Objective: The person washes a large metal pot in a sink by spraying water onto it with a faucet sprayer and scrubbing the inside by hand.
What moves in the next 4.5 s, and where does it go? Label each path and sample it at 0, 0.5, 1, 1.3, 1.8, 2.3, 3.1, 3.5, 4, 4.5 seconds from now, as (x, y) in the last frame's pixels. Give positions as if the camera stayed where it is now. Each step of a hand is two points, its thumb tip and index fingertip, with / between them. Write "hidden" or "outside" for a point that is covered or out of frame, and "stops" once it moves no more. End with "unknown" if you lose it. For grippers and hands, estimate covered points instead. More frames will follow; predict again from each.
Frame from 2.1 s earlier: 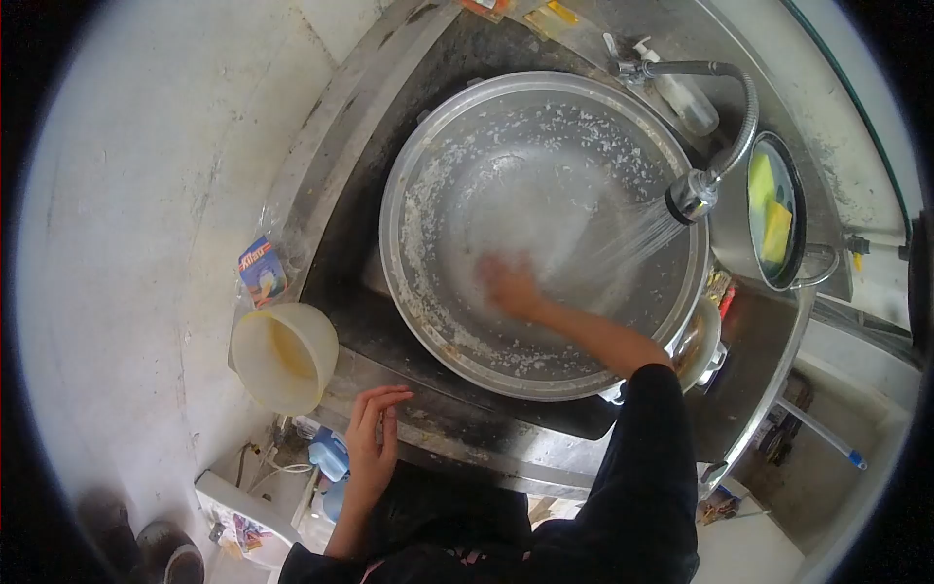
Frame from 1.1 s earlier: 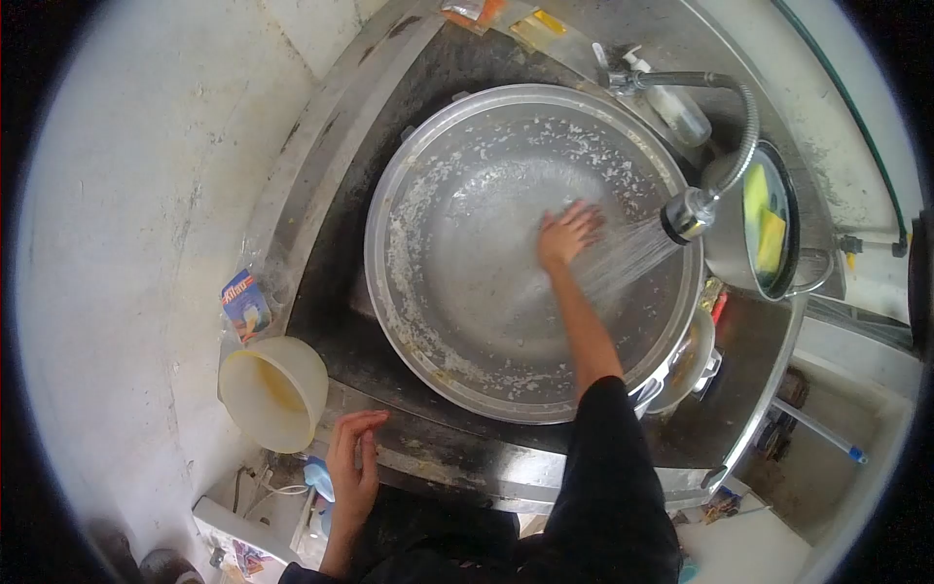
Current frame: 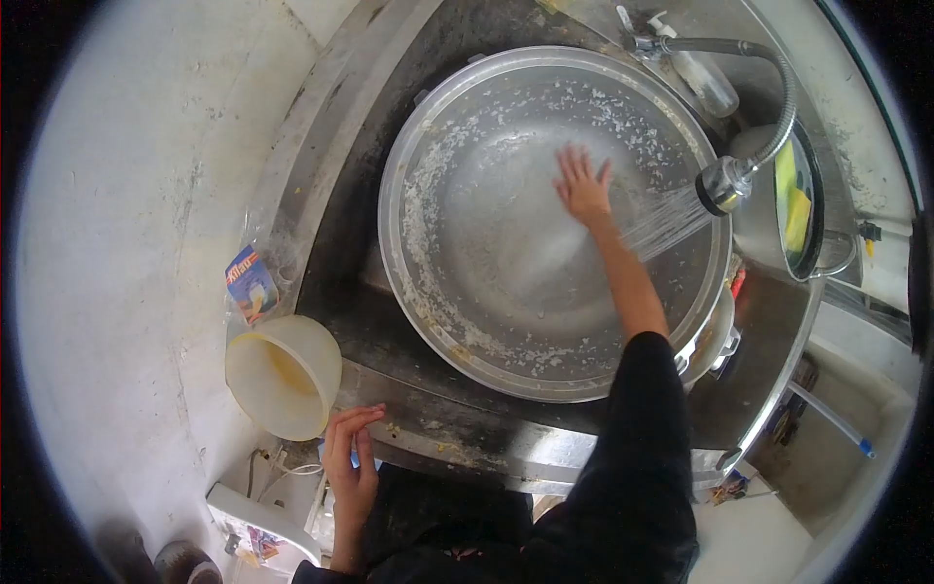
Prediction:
chrome faucet sprayer head on flexible neck: (722, 185) (722, 185) (722, 185) (722, 185) (722, 185) (722, 185) (722, 185) (727, 185) (571, 43) (564, 31)
left hand: (365, 429)/(377, 417) (375, 429)/(386, 415) (370, 435)/(380, 423) (361, 431)/(374, 425) (365, 427)/(377, 416) (393, 428)/(405, 420) (409, 451)/(420, 436) (402, 466)/(411, 449) (401, 471)/(407, 457) (401, 474)/(408, 458)
right hand: (558, 184)/(551, 156) (584, 290)/(557, 282) (504, 298)/(480, 285) (581, 227)/(583, 194) (509, 264)/(502, 234) (560, 93)/(566, 101) (662, 185)/(631, 184) (734, 210)/(740, 173) (538, 34)/(579, 46) (526, 16)/(565, 38)

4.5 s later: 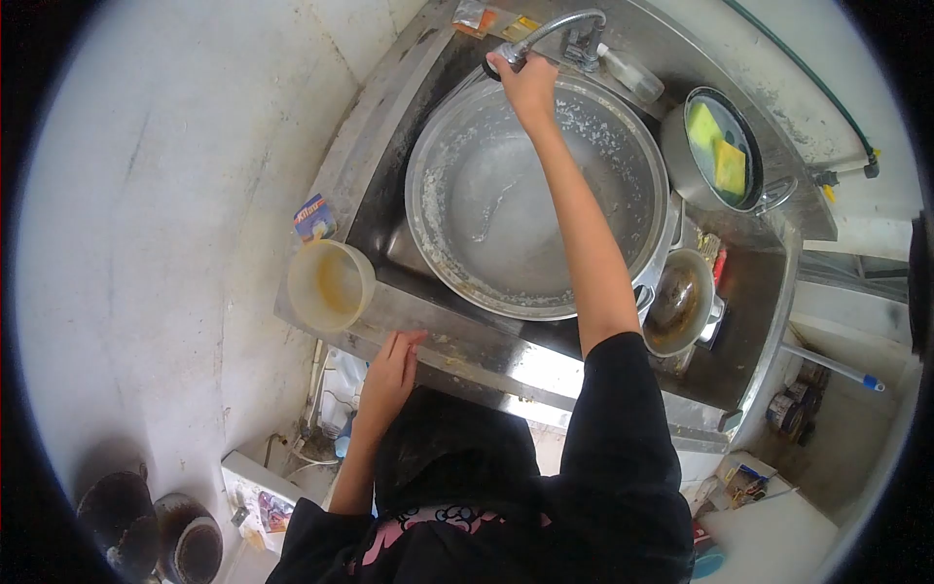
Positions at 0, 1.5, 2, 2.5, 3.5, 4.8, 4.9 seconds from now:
chrome faucet sprayer head on flexible neck: (505, 60) (587, 125) stops
left hand: (415, 349)/(421, 336) (380, 377)/(387, 368) (391, 371)/(398, 360) unknown
right hand: (486, 55)/(512, 63) (444, 164)/(446, 153) (437, 181)/(421, 154) (429, 209)/(416, 196) (465, 283)/(452, 277) (505, 236)/(518, 250) (507, 231)/(520, 240)

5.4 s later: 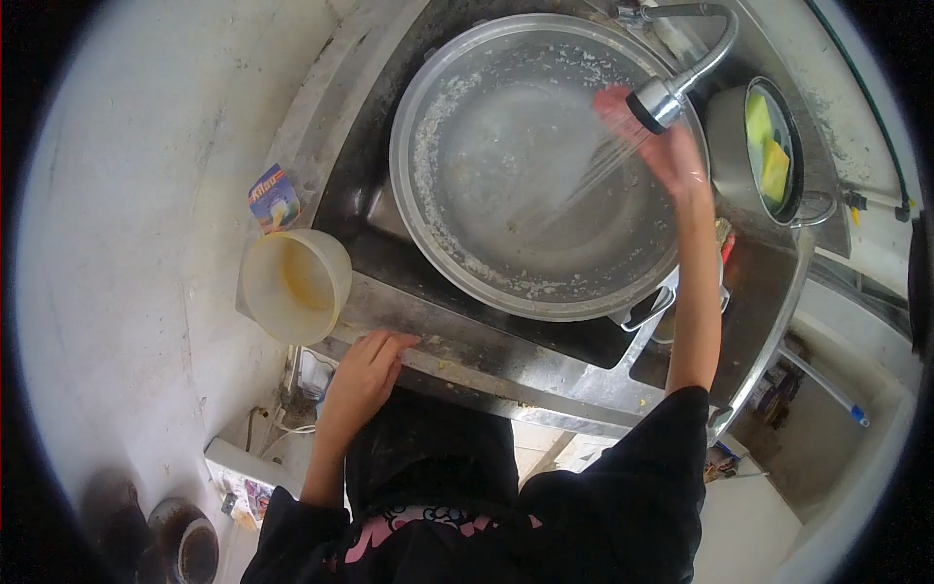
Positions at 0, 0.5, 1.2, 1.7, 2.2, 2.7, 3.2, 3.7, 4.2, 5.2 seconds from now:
chrome faucet sprayer head on flexible neck: (655, 105) (607, 60) (616, 71) (606, 64) (656, 105) stops
left hand: (397, 359)/(410, 339) (410, 353)/(426, 338) (424, 300)/(432, 281) (475, 165)/(487, 161) (397, 186)/(380, 154) (397, 157)/(388, 145) (389, 158)/(389, 141) stops
right hand: (650, 96)/(616, 91) (617, 51)/(604, 54) (629, 59)/(610, 63) (617, 52)/(607, 54) (432, 266)/(433, 240) (423, 227)/(431, 214) (424, 168)/(422, 164) (424, 197)/(425, 196) (408, 199)/(407, 172) (415, 187)/(419, 158)

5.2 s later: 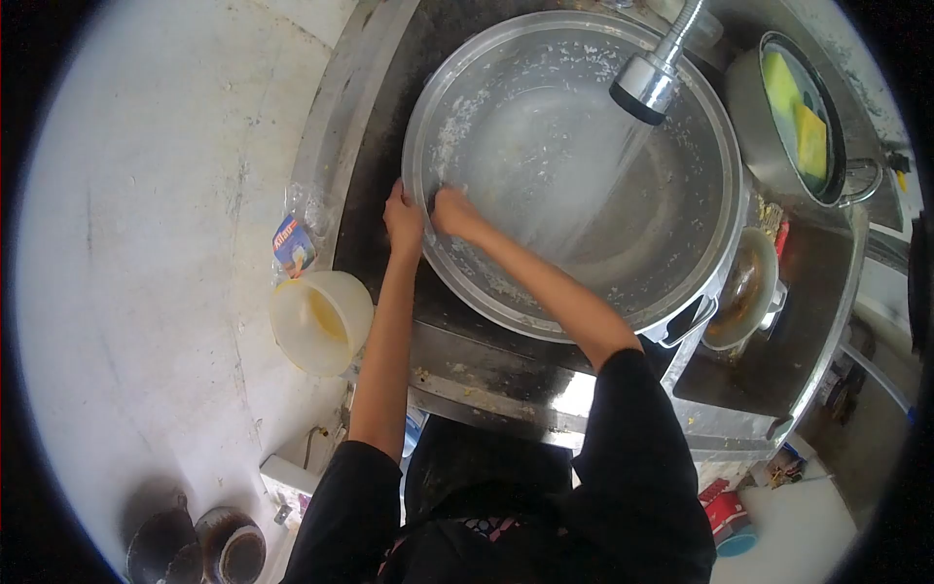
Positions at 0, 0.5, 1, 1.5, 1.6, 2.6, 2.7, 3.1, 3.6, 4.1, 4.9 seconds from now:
left hand: (402, 193)/(402, 180) (406, 192)/(404, 176) (456, 150)/(450, 115) (474, 108)/(499, 82) (481, 103)/(507, 75) (612, 121)/(627, 90) (594, 144)/(599, 114) (549, 198)/(519, 179) (630, 254)/(652, 239) (500, 196)/(497, 166) (545, 194)/(548, 197)
right hand: (435, 215)/(438, 185) (432, 157)/(436, 139) (565, 234)/(556, 216) (664, 258)/(665, 240) (663, 250)/(667, 240) (660, 252)/(669, 259) (660, 253)/(667, 258) (661, 249)/(667, 250) (660, 249)/(664, 248) (684, 235)/(683, 208) (564, 154)/(535, 171)

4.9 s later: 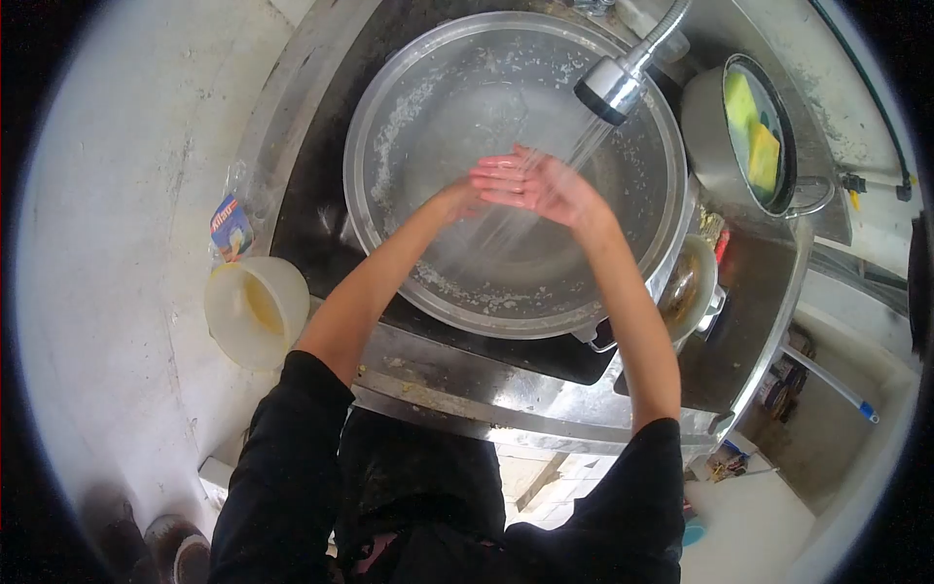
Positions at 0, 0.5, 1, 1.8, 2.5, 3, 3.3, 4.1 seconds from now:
chrome faucet sprayer head on flexible neck: (610, 89) (610, 89) (612, 91) (588, 71) (595, 75) stops
left hand: (488, 191)/(490, 193) (439, 252)/(438, 247) (428, 248)/(429, 245) (406, 269)/(396, 256) (417, 287)/(421, 275) (423, 261)/(417, 250) (422, 265)/(420, 256) (474, 304)/(454, 290)
right hand: (516, 149)/(484, 164) (548, 186)/(536, 179) (614, 85)/(585, 82) (582, 65)/(561, 72) (602, 73)/(584, 66) (613, 80)/(593, 76) (613, 83)/(594, 78) (618, 88)/(598, 80)

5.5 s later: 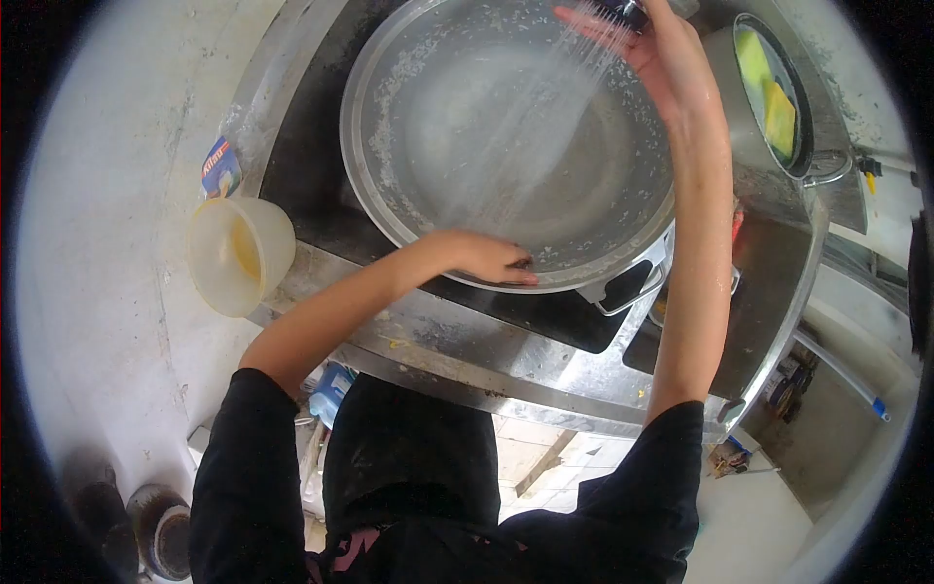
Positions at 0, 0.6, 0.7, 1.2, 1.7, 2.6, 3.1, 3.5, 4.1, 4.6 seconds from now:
chrome faucet sprayer head on flexible neck: (623, 10) (700, 33) (708, 40) (717, 53) (718, 75) (652, 47) stops
left hand: (537, 287)/(526, 263) (540, 262)/(523, 262) (567, 258)/(552, 259) (603, 262)/(601, 245) (535, 253)/(528, 245) (673, 171)/(659, 157) (673, 145)/(658, 129) (667, 142)/(663, 132) (640, 174)/(646, 162) (635, 160)/(650, 144)
right hand: outside (709, 6)/(686, 19) (718, 14)/(681, 27) (724, 35)/(697, 45) (703, 65)/(705, 78) (648, 232)/(682, 203) stops

